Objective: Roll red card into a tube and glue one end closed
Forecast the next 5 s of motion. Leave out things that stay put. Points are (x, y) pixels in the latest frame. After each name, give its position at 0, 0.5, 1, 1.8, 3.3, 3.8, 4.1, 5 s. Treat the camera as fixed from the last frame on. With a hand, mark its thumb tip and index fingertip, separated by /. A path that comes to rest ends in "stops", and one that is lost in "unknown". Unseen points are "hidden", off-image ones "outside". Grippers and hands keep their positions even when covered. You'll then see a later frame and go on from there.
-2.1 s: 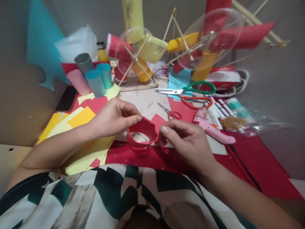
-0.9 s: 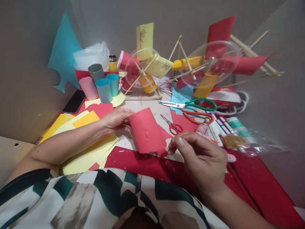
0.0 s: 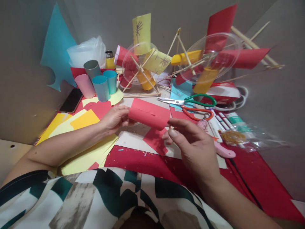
red card tube: (150, 114) (153, 120) (153, 122) (152, 121) (156, 117) (146, 128) (143, 132) (155, 140)
left hand: (134, 112)/(136, 110) (135, 115)/(133, 116) (137, 117)/(132, 119) (138, 119)/(131, 126) (139, 123)/(141, 116) (142, 132)/(138, 135) (144, 145)/(143, 150) (152, 149)/(147, 151)
right hand: (168, 128)/(168, 121) (160, 128)/(164, 136) (162, 129)/(168, 135) (167, 124)/(178, 133) (173, 120)/(181, 130) (200, 107)/(196, 108) (156, 149)/(153, 139) (155, 150)/(153, 151)

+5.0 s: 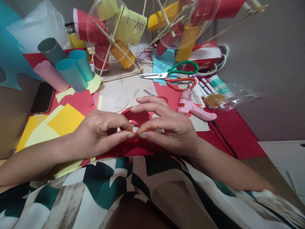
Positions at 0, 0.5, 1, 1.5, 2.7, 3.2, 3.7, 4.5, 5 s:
left hand: (134, 134)/(130, 138) (134, 133)/(133, 136) (134, 140)/(136, 140) (134, 140)/(135, 137) (135, 136)/(134, 128) (134, 136)/(129, 136) (134, 136)/(133, 132) (133, 136)/(133, 135) (134, 136)/(134, 137)
right hand: (138, 135)/(137, 136) (139, 135)/(137, 132) (144, 134)/(144, 135) (139, 137)/(139, 136) (142, 132)/(142, 133) (138, 137)/(136, 132) (143, 131)/(143, 133) (141, 133)/(140, 135) (138, 135)/(139, 135)

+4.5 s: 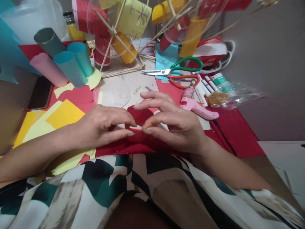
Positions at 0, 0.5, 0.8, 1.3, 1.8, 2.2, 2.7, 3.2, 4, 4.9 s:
red card tube: (140, 124) (137, 123) (140, 125) (138, 124) (138, 125) (135, 122) (136, 123) (132, 127) stops
left hand: (135, 133)/(134, 133) (135, 134)/(135, 134) (135, 137)/(137, 132) (134, 134)/(133, 133) (134, 134)/(135, 133) (132, 130)/(130, 131) (131, 130)/(133, 123) (135, 133)/(133, 133) (134, 129)/(134, 126) (133, 127)/(129, 129)
right hand: (142, 131)/(142, 133) (139, 132)/(140, 133) (143, 133)/(144, 134) (139, 134)/(139, 129) (141, 132)/(144, 133) (141, 133)/(140, 127) (145, 127)/(147, 129) (138, 132)/(139, 130) (139, 131)/(140, 129) (140, 129)/(142, 128)

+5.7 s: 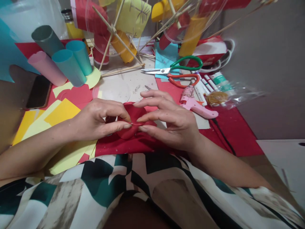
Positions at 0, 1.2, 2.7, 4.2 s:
red card tube: (130, 122) (132, 128) (146, 136) (136, 99)
left hand: (131, 126)/(128, 128) (127, 116)/(123, 119) (141, 125)/(138, 120) (137, 113)/(117, 108)
right hand: (139, 128)/(141, 126) (134, 139)/(134, 140) (149, 122)/(144, 124) (157, 104)/(148, 104)

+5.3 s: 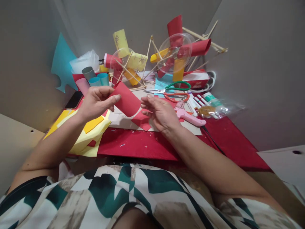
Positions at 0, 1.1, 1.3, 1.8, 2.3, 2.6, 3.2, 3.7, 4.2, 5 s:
red card tube: (126, 100) (129, 119) stops
left hand: (126, 99)/(120, 103) (129, 119)/(128, 114) (129, 120)/(128, 116) (128, 120)/(126, 117) (127, 119)/(127, 116) (128, 121)/(129, 117) (128, 120)/(127, 115) (128, 120)/(128, 117) (128, 120)/(128, 118) (129, 120)/(128, 120)
right hand: (145, 94)/(143, 99) (132, 116)/(131, 112) (131, 117)/(130, 115) (131, 117)/(130, 118) (131, 118)/(130, 118) (131, 118)/(130, 117) (132, 119)/(133, 119) stops

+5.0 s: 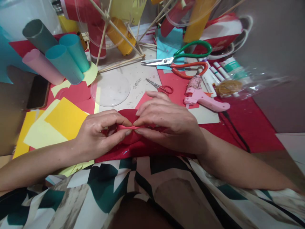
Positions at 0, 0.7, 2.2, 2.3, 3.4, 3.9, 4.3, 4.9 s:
left hand: (131, 131)/(130, 130) (131, 132)/(132, 132) (130, 132)/(129, 134) (131, 133)/(132, 135) (129, 136)/(126, 129) (132, 136)/(132, 132) (132, 136)/(130, 134) (132, 140)/(130, 141)
right hand: (135, 128)/(136, 130) (136, 129)/(136, 131) (136, 132)/(140, 131) (135, 135)/(137, 133) (141, 132)/(143, 131) (137, 135)/(139, 135) (139, 134)/(143, 135) (137, 139)/(137, 140)

